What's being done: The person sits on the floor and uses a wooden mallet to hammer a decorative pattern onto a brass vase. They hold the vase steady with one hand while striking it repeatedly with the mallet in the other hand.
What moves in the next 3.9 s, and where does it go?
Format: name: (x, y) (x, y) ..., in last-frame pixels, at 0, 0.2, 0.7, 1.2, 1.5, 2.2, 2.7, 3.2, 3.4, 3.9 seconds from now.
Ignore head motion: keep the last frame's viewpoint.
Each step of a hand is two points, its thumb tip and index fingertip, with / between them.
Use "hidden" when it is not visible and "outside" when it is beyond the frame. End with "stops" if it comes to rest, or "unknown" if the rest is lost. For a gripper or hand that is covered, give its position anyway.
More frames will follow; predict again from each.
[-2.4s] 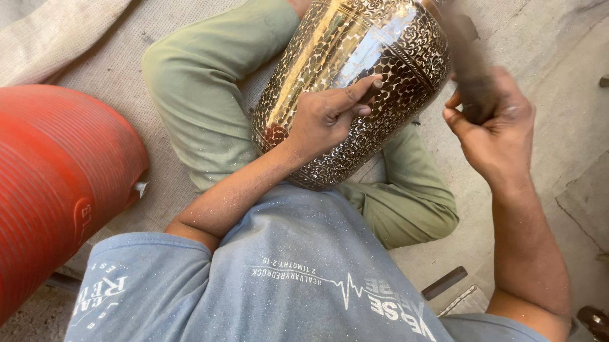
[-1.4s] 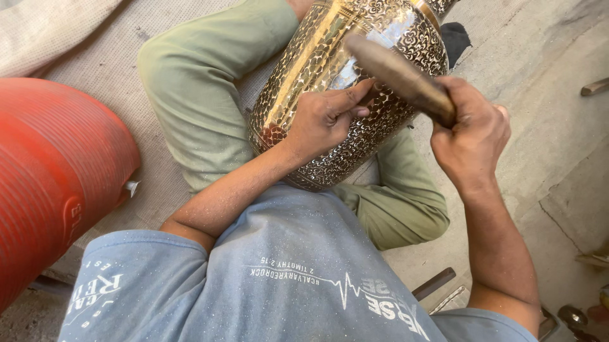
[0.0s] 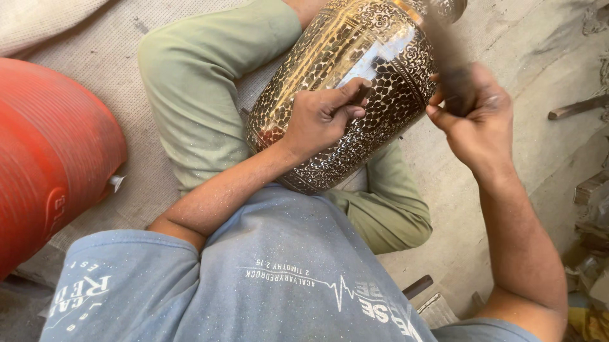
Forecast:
wooden mallet: (447, 59) (422, 78) (438, 64) (443, 64) (413, 79) (455, 57) (419, 78) (439, 85) (420, 94) (475, 95)
small metal chisel: (362, 93) (368, 90) (368, 91) (367, 91) (367, 90) (368, 90) (366, 95) (372, 104) (370, 107) (371, 102)
engraved brass vase: (344, 90) (348, 90) (351, 91) (348, 91) (345, 91) (347, 91) (353, 100) (367, 110) stops
left hand: (360, 106)/(371, 80) (361, 105)/(376, 78) (357, 103)/(377, 75) (355, 102)/(374, 75) (360, 102)/(374, 75) (357, 102)/(373, 74) (361, 107)/(375, 81) (367, 117)/(387, 92) (364, 115)/(385, 93) (362, 110)/(384, 88)
right hand: (433, 108)/(433, 88) (472, 103)/(461, 92) (444, 100)/(452, 75) (444, 99)/(449, 77) (437, 96)/(442, 75) (429, 103)/(433, 76) (433, 114)/(439, 85) (435, 124)/(450, 98) (439, 125)/(450, 96) (451, 118)/(469, 87)

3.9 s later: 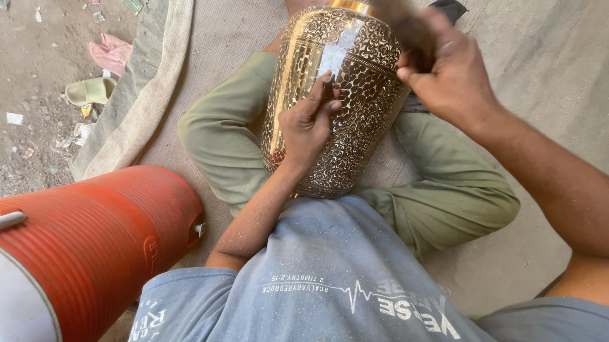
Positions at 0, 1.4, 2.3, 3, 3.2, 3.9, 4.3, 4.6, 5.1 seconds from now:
wooden mallet: (407, 30) (376, 34) (386, 63) (400, 66) (390, 72) (369, 53) (371, 66) (373, 77) (364, 50)
engraved brass vase: (331, 99) (319, 99) (329, 102) stops
right hand: (402, 65)/(391, 27) (389, 70)/(374, 43) (428, 74)/(413, 51) (431, 70)/(416, 58) (421, 70)/(403, 52) (423, 71)/(401, 55) (416, 73)/(397, 59) (416, 76)/(397, 58) (405, 78)/(385, 56)

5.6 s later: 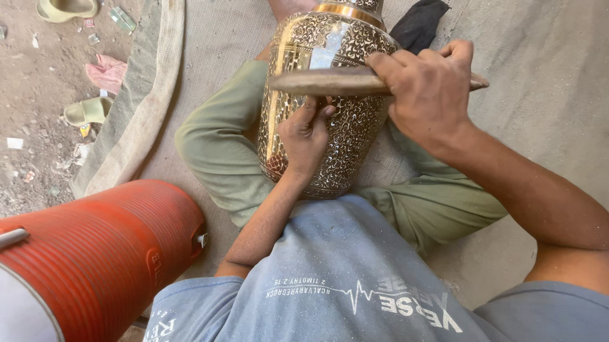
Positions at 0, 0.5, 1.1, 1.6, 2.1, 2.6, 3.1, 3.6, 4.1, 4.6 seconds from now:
wooden mallet: (354, 82) (372, 79) (427, 71) (418, 54) (452, 28) (418, 52) (457, 39) (420, 59) (443, 54) (435, 52)
small metal chisel: (322, 102) (326, 98) (363, 24) (396, 47) (391, 49) (390, 50) (388, 51) (388, 51) (391, 51) (396, 50)
engraved brass vase: (327, 105) (334, 105) (345, 103) (356, 103) stops
left hand: (325, 106)/(320, 81) (323, 106)/(314, 80) (367, 52)/(368, 14) (393, 60)/(408, 41) (388, 61)/(393, 56) (389, 61)/(398, 50) (389, 62)/(398, 49) (388, 61)/(402, 45) (392, 59)/(402, 49) (397, 58)/(408, 51)
right hand: (394, 80)/(373, 60) (410, 86)/(401, 70) (399, 120)/(425, 96) (421, 97)/(438, 70) (432, 82)/(441, 57) (428, 86)/(441, 61) (432, 87)/(451, 60) (433, 95)/(444, 74) (434, 98)/(443, 87) (427, 89)/(445, 63)

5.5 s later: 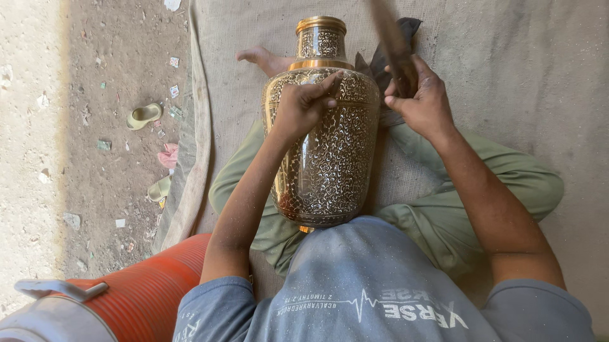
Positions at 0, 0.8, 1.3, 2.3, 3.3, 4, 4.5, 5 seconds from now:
wooden mallet: (394, 48) (385, 57) (379, 79) (392, 73) (371, 83) (352, 66) (372, 43) (354, 74)
small metal chisel: (334, 88) (334, 90) (333, 90) (336, 90) (320, 92) stops
left hand: (336, 100)/(338, 91) (336, 99)/(342, 84) (336, 100)/(341, 92) (339, 95)/(346, 89) (325, 103)/(325, 82) (325, 102)/(324, 80) (324, 102)/(327, 90) (324, 102)/(327, 96)
right hand: (392, 97)/(392, 72) (388, 102)/(389, 71) (393, 110)/(389, 85) (403, 112)/(401, 95) (401, 107)/(395, 89) (382, 85)/(370, 66) (381, 90)/(372, 65) (383, 94)/(376, 67)

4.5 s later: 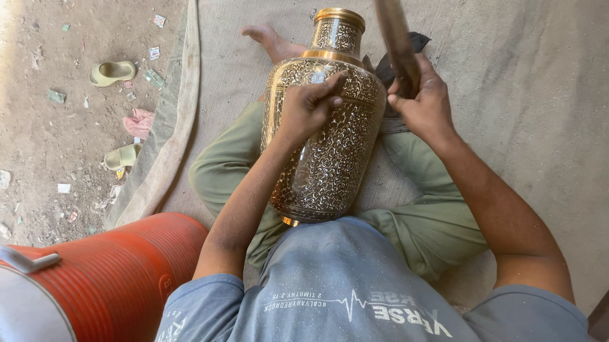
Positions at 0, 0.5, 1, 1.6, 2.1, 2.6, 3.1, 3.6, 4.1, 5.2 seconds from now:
wooden mallet: (399, 48) (373, 74) (395, 61) (396, 71) (385, 73) (397, 28) (365, 69) (355, 42) (367, 77) (363, 74)
small metal chisel: (339, 86) (338, 87) (338, 85) (344, 83) (339, 85) (320, 93) stops
left hand: (341, 96)/(346, 84) (341, 95)/(345, 90) (342, 96)/(347, 85) (345, 94)/(351, 85) (339, 97)/(344, 72) (328, 103)/(318, 76) (329, 104)/(322, 81) stops
right hand: (397, 96)/(394, 69) (397, 100)/(397, 72) (398, 102)/(398, 81) (413, 105)/(416, 80) (409, 109)/(407, 93) (392, 68)/(388, 33) (397, 71)/(380, 55) (388, 73)/(383, 49) (397, 79)/(387, 62) (398, 87)/(386, 71)

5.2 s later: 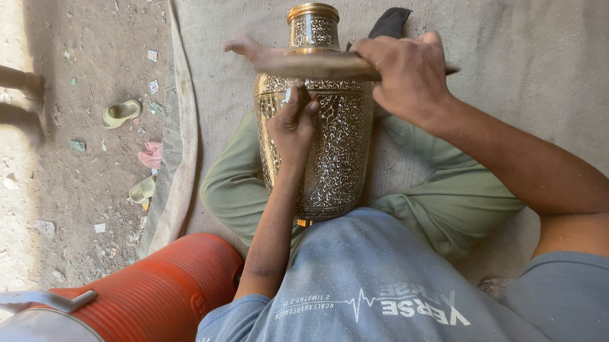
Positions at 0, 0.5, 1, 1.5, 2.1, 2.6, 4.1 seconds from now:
wooden mallet: (338, 66) (347, 70) (339, 64) (343, 70) (362, 67) (394, 111) (370, 123)
small metal chisel: (304, 93) (305, 95) (302, 94) (305, 105) (266, 107) (325, 109) (330, 124)
engraved brass vase: (313, 130) (312, 131) (309, 131) (312, 130) (315, 129) (315, 129) (329, 123)
left hand: (313, 103)/(302, 79) (311, 103)/(300, 79) (310, 103)/(298, 80) (312, 108)/(298, 85) (286, 111)/(263, 94) (325, 127)/(327, 96) (332, 127)/(338, 122)
right hand: (376, 71)/(360, 58) (382, 71)/(367, 59) (380, 63)/(367, 51) (376, 66)/(354, 44) (403, 83)/(399, 71) (381, 154)/(395, 133) (391, 137)/(394, 116)

